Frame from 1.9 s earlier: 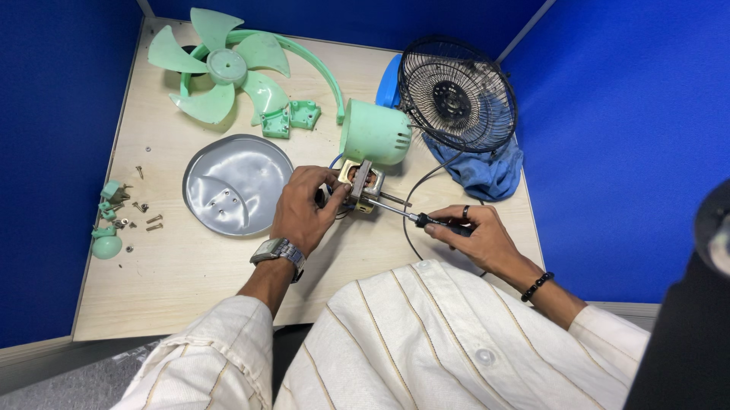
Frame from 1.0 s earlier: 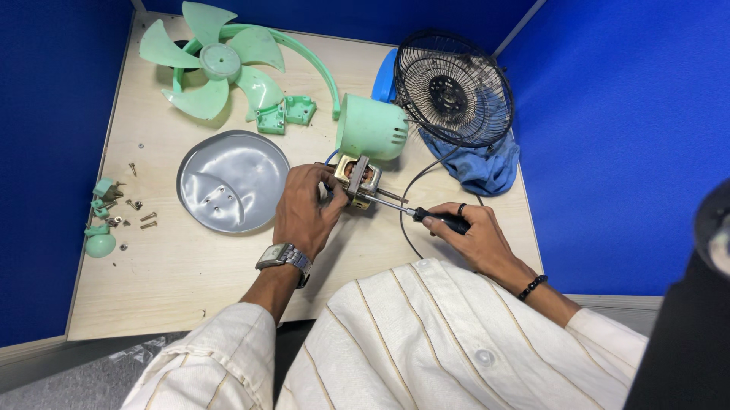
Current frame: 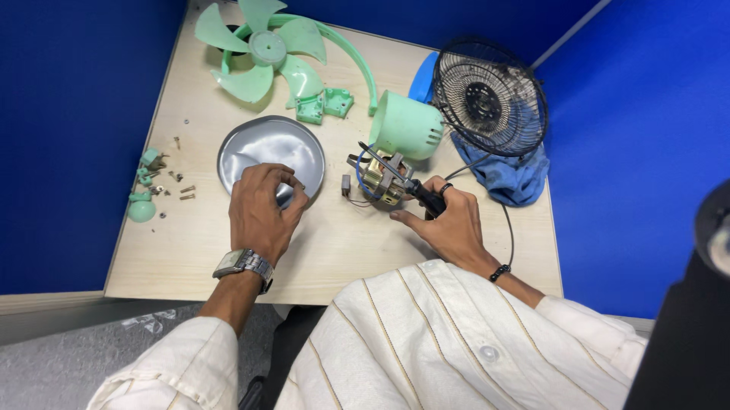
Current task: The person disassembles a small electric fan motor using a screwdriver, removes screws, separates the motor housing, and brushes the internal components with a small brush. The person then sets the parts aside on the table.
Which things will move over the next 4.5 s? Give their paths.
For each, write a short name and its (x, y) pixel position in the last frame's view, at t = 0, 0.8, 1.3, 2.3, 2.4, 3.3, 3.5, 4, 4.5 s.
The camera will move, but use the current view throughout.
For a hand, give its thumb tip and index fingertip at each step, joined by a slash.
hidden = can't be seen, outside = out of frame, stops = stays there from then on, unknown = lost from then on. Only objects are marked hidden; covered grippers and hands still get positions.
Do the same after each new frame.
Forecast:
black-handled screwdriver: (413, 187) (411, 184) (274, 166) (215, 157) (262, 144) (409, 152) (412, 150) (430, 154) (434, 157)
metal fan motor: (384, 179) (394, 175) (374, 177) (374, 177) (374, 177) (395, 183) (389, 184) (391, 183) (399, 188)
long metal screw: hidden hidden (240, 224) hidden hidden (185, 203) stops
left hand: (300, 191)/(293, 187) (292, 195)/(286, 190) (182, 225)/(171, 228) (198, 214)/(187, 203) (237, 202)/(226, 187) (386, 214)/(399, 151) (384, 214)/(399, 159) (379, 221)/(390, 144) (385, 211)/(404, 155)
right hand: (395, 216)/(422, 203) (408, 195)/(425, 193) (265, 216)/(279, 209) (211, 206)/(226, 196) (254, 194)/(267, 184) (381, 210)/(407, 164) (382, 208)/(407, 174) (391, 210)/(416, 173) (407, 184)/(428, 194)

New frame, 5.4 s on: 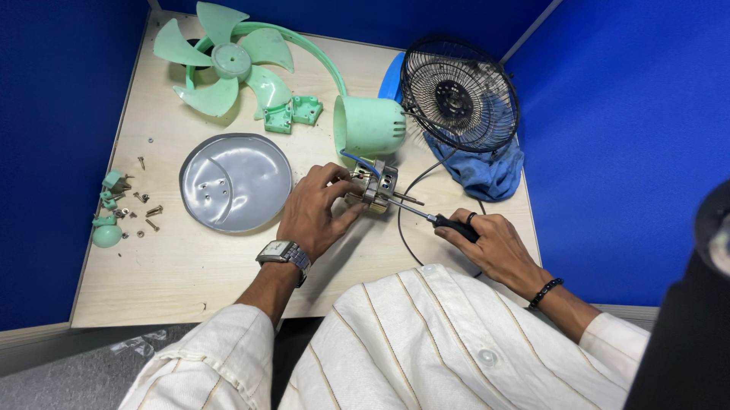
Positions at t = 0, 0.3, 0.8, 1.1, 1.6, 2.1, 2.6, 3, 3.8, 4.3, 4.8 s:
left hand: (361, 211)/(356, 195) (365, 210)/(355, 193) (362, 208)/(355, 193) (363, 208)/(355, 195) (364, 207)/(355, 195) (364, 207)/(355, 195) (363, 209)/(354, 196) (363, 209)/(354, 195) (357, 200)/(355, 191) (355, 197)/(350, 187) (355, 207)/(372, 148)
right hand: (441, 232)/(449, 233) (435, 232)/(443, 232) (435, 232)/(446, 238) (436, 231)/(446, 239) (434, 230)/(446, 235) (433, 234)/(445, 239) (433, 234)/(446, 239) (433, 233)/(445, 239) (441, 236)/(441, 225) (443, 229)/(437, 216) (441, 224)/(439, 225)

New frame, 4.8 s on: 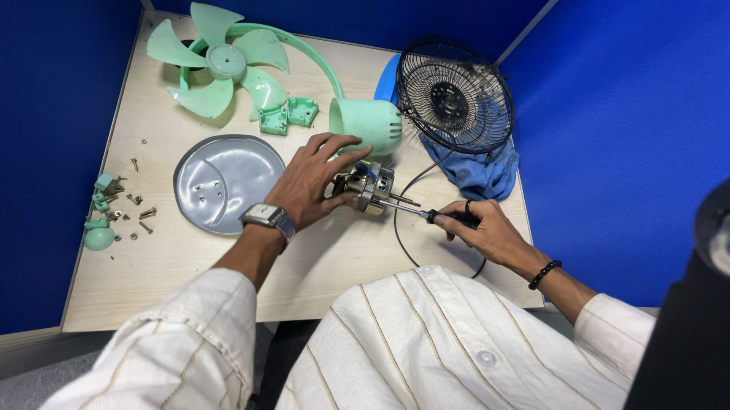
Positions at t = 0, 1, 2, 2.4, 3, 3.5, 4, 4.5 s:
left hand: (354, 206)/(371, 146) (359, 202)/(375, 167) (361, 203)/(375, 169) (360, 202)/(376, 168) (358, 191)/(376, 163) (358, 200)/(377, 159) (358, 190)/(375, 158) (356, 199)/(371, 156)
right hand: (440, 222)/(437, 223) (438, 230)/(444, 215) stops

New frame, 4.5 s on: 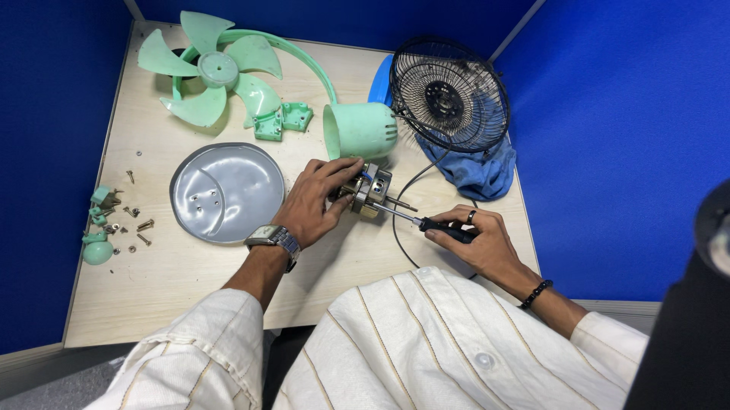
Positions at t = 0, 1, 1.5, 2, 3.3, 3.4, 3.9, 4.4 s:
black-handled screwdriver: (424, 224) (426, 224) (427, 224) (427, 225) (390, 190) (385, 186) (371, 182) (370, 189)
left hand: (349, 203)/(363, 160) (349, 201)/(364, 160) (354, 195)/(364, 158) (351, 198)/(345, 191) (338, 185)/(334, 182) (339, 187)/(337, 185) (342, 192)/(344, 191) (341, 194)/(342, 193)
right hand: (430, 237)/(431, 224) (437, 234)/(436, 227) (429, 237)/(433, 222) (431, 240)/(435, 225) (378, 220)/(390, 204) (374, 217)/(386, 203) (368, 207)/(383, 190) (370, 211)/(380, 194)

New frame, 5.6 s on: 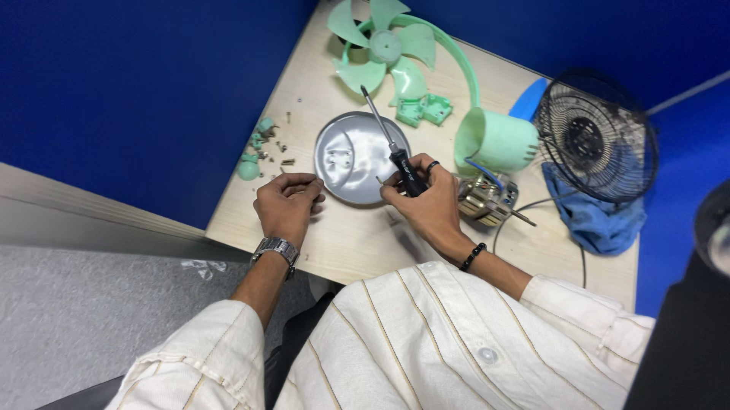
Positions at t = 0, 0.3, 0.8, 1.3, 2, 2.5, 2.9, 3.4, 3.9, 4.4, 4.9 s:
black-handled screwdriver: (398, 156) (325, 156) (309, 156) (471, 149) (562, 201) (537, 185) (538, 180) (563, 212) (555, 252) (554, 253) (549, 255)
long metal screw: (379, 180) (315, 181) (301, 174) stops
left hand: (320, 183)/(316, 180) (279, 183)/(274, 181) (286, 186)/(275, 179) (405, 175)/(386, 151) (468, 231)/(504, 171) (455, 233)/(515, 169) (465, 231)/(505, 168) (484, 230)/(511, 185) (476, 216)/(511, 187) stops
right hand: (385, 188)/(396, 176) (317, 187)/(328, 177) (308, 184)/(316, 174) (450, 176)/(466, 170) (512, 243)/(546, 208) (507, 213)/(516, 200) (516, 198)/(519, 204) (555, 224)/(554, 235) (553, 264)/(559, 267) stops

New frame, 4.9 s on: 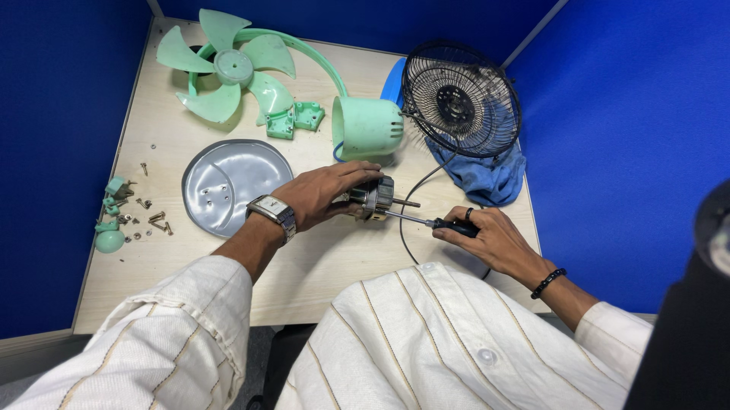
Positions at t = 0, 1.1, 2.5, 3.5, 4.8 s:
right hand: (437, 235)/(446, 235) (438, 233)/(445, 232) (434, 229)/(451, 220) (440, 236)/(441, 224) (437, 234)/(438, 230)

